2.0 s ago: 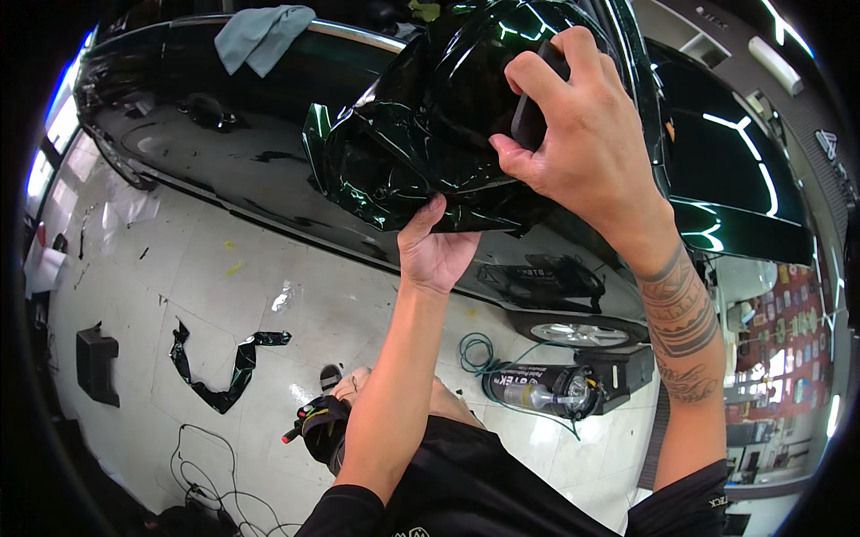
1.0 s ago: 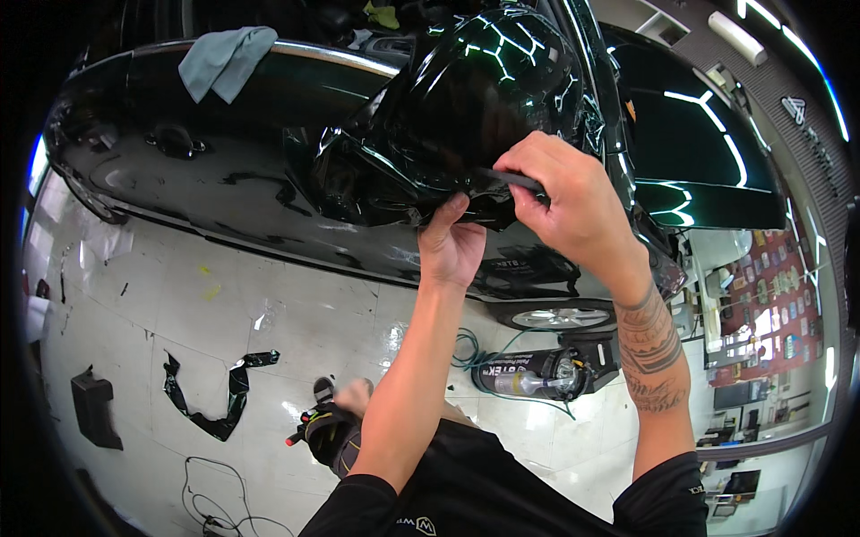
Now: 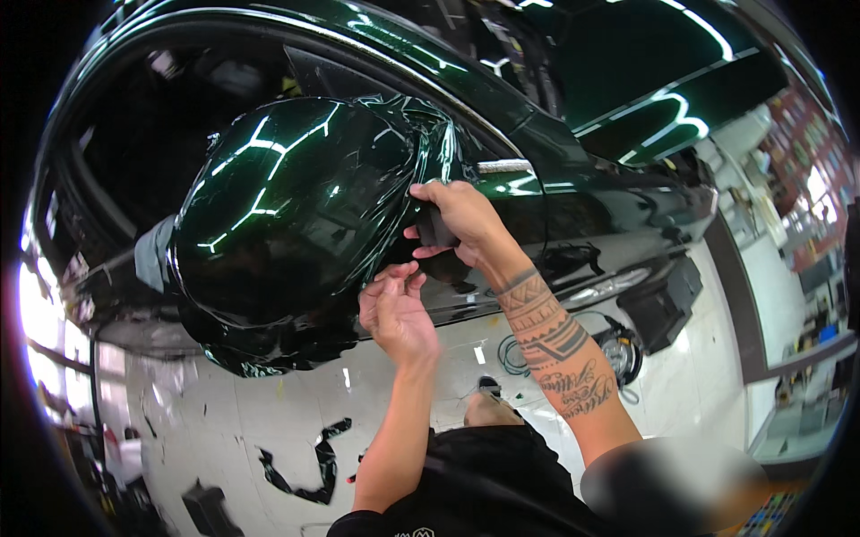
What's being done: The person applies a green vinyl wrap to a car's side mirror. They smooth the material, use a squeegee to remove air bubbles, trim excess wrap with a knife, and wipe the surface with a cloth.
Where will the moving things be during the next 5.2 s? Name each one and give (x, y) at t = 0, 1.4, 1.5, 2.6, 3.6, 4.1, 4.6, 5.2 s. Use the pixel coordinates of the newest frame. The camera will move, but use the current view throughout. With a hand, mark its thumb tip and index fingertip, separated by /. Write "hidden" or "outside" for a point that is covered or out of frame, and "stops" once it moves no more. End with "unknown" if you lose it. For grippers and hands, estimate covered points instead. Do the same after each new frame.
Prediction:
black squeegee: (434, 228) (417, 130) (415, 131) (512, 246) (454, 375) stops
green vinyl wrap sheet: (316, 228) (315, 218) (318, 216) (331, 219) (331, 200) (339, 186) (344, 177) (328, 199)
left hand: (380, 286)/(390, 274) (407, 185)/(424, 194) (402, 187)/(425, 197) (417, 169)/(424, 148) (431, 158)/(435, 156) (424, 156)/(430, 155) (422, 135)/(434, 124) (405, 177)/(426, 159)
right hand: (411, 182)/(414, 204) (418, 153)/(419, 144) (416, 156)/(418, 146) (525, 236)/(522, 207) (406, 161)/(408, 171) (412, 171)/(408, 177) (414, 168)/(408, 172) (414, 185)/(400, 189)

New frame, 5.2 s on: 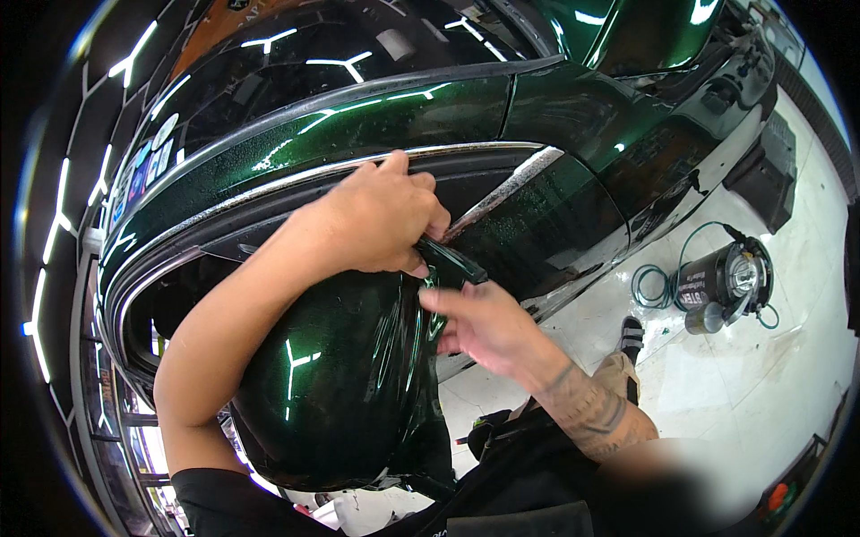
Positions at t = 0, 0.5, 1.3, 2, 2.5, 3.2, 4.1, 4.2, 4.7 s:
black squeegee: (519, 522) (519, 522) (519, 522) (376, 453) (424, 323) (409, 353) (414, 394) (415, 406) (420, 458)
green vinyl wrap sheet: (347, 369) (347, 368) (343, 387) (339, 365) (345, 370) (334, 358) (323, 362) (321, 360) (330, 370)
left hand: (413, 276)/(425, 233) (421, 267)/(441, 253) (417, 261)/(455, 205) (390, 442)/(340, 440) (425, 337)/(400, 291) (404, 361)/(387, 311) (419, 413)/(408, 372) (421, 429)/(419, 389) (433, 474)/(432, 442)
right hand: (423, 294)/(414, 297) (444, 323)/(434, 325) (445, 311)/(436, 312) (439, 317)/(425, 321) (426, 330)/(412, 330) (420, 330)/(404, 328) (406, 330)/(399, 332) (404, 328)/(399, 330) (415, 327)/(412, 328)

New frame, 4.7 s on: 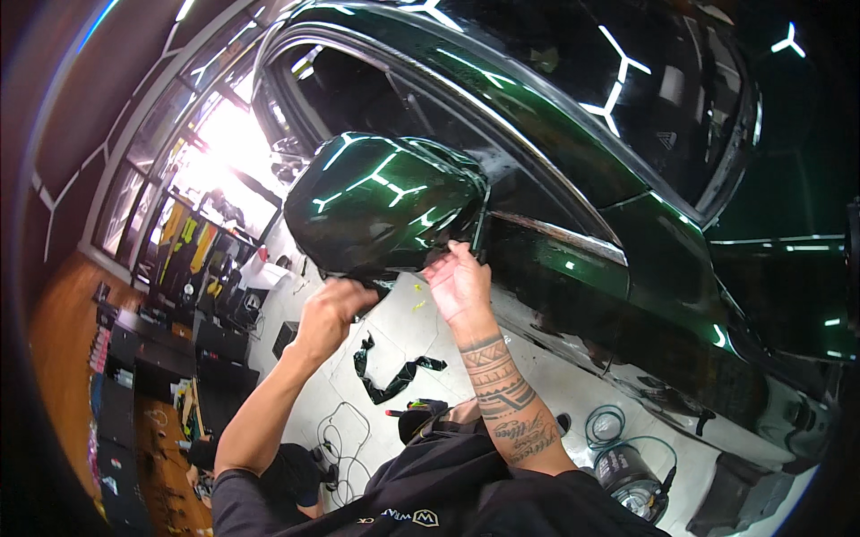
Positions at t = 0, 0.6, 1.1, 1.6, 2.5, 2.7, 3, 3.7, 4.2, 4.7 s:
black squeegee: (365, 301) (351, 365) (366, 297) (392, 268) (398, 266) (355, 319) (351, 337) (306, 335) (319, 324) (341, 306)
green vinyl wrap sheet: (384, 208) (379, 222) (395, 217) (392, 217) (395, 218) (396, 214) (395, 216) (399, 222) (422, 215) (427, 212)
left hand: (358, 312)/(380, 298) (341, 354)/(355, 343) (349, 302)/(361, 281) (366, 271)/(383, 243) (368, 285)/(383, 260) (336, 332)/(347, 319) (336, 340)/(345, 328) (302, 330)/(310, 324) (376, 295)/(381, 274) (308, 301)/(318, 291)
right hand: (449, 242)/(447, 241) (449, 249)/(449, 249) (466, 249)/(455, 242) (467, 248)/(461, 244) (479, 253)/(467, 247) (478, 251)/(468, 245) (481, 241)/(466, 235) (493, 252)/(474, 238) (506, 250)/(486, 233) (510, 246)/(491, 233)

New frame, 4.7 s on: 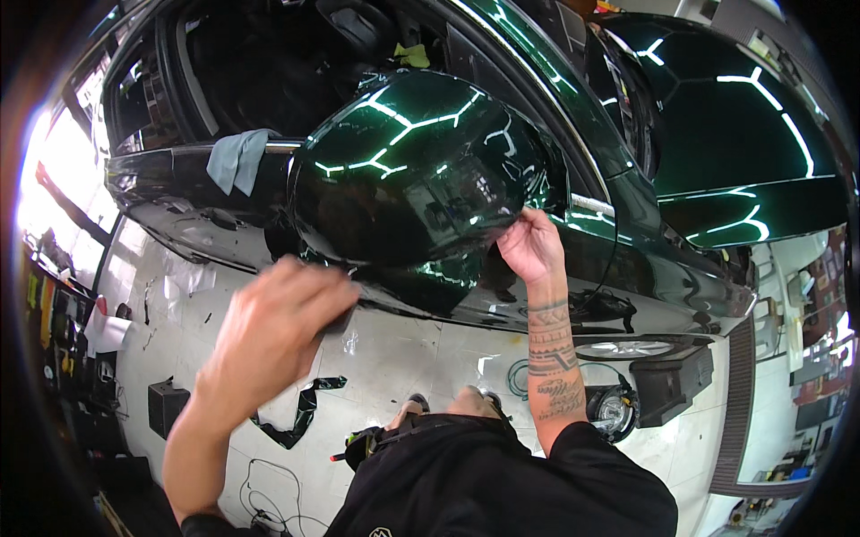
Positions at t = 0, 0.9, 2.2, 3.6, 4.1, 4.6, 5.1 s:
black squeegee: (336, 320) hidden (393, 288) (486, 165) (502, 156) (504, 156) (516, 156)
green vinyl wrap sheet: (417, 181) (411, 191) (428, 175) (433, 177) (429, 175) (436, 178) (422, 180)
left hand: (319, 320)/(350, 295) (221, 350)/(221, 341) (397, 287)/(415, 256) (500, 168)/(487, 154) (510, 166)/(502, 152) (512, 162)/(502, 146) (517, 165)/(509, 149)
right hand: (526, 206)/(514, 195) (514, 190)/(504, 183) (508, 201)/(498, 194) (497, 193)/(491, 187) stops

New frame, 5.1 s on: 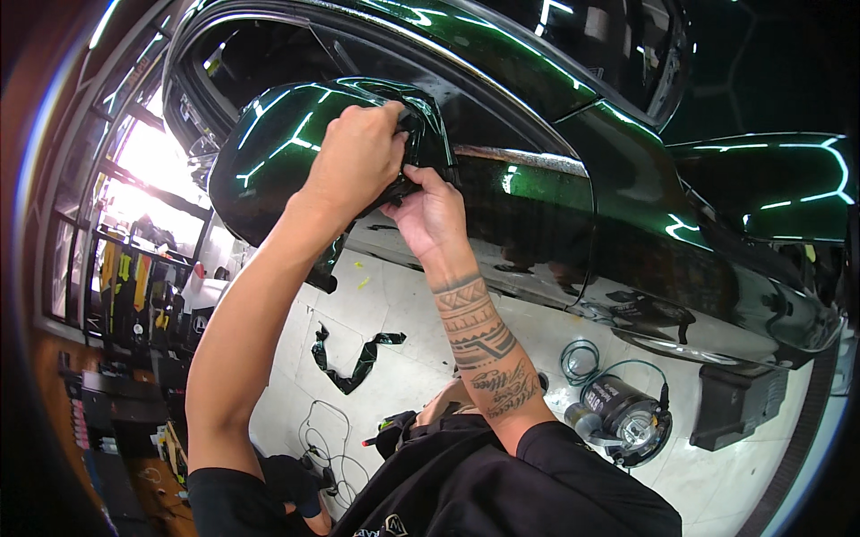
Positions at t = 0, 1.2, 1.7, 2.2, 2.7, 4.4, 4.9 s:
black squeegee: (404, 122) (486, 209) (466, 140) (493, 158) (384, 262) (432, 103) (428, 135)
green vinyl wrap sheet: (322, 168) (330, 162) (350, 167) (294, 174) (310, 176) (294, 198) (312, 175)
left hand: (401, 133)/(398, 116) (453, 237)/(456, 223) (446, 103)/(444, 95) (414, 258)/(417, 246) (347, 236)/(364, 224) (369, 224)/(387, 212) (403, 227)/(428, 206)
right hand: (411, 164)/(406, 155) (473, 200)/(463, 195) (443, 151)/(458, 139) (482, 157)/(493, 142) (412, 244)/(384, 228) (425, 115)/(432, 101) (316, 280)/(307, 258)

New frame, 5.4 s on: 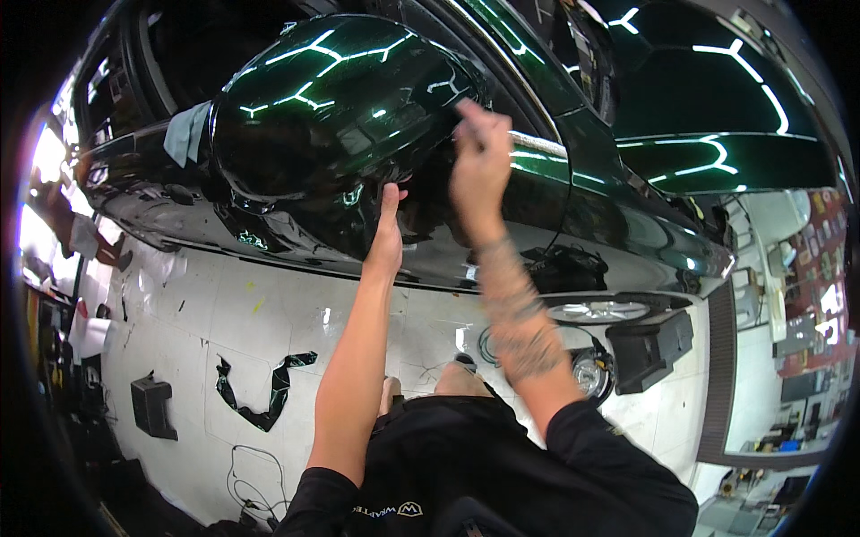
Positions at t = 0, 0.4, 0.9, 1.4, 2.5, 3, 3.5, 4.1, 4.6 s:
black squeegee: (470, 129) (487, 124) hidden hidden (475, 119) (443, 164) (428, 161) (419, 163) (432, 230)
green vinyl wrap sheet: (343, 121) (362, 116) (353, 118) (347, 117) (411, 105) (440, 105) (446, 100) (434, 99) (422, 103)
left hand: (390, 186)/(407, 167) (379, 225)/(377, 191) (346, 230)/(353, 199) (418, 263)/(417, 248) (436, 82)/(455, 60) (416, 114)/(426, 83) (419, 122)/(421, 89) (412, 128)/(422, 91) (410, 126)/(426, 97)
right hand: (464, 135)/(465, 108) (468, 142)/(465, 115) (445, 159)/(433, 126) (416, 198)/(394, 167) (469, 120)/(464, 118) (437, 167)/(434, 144) (434, 126)/(411, 132) (430, 123)/(411, 131) (430, 213)/(420, 207)

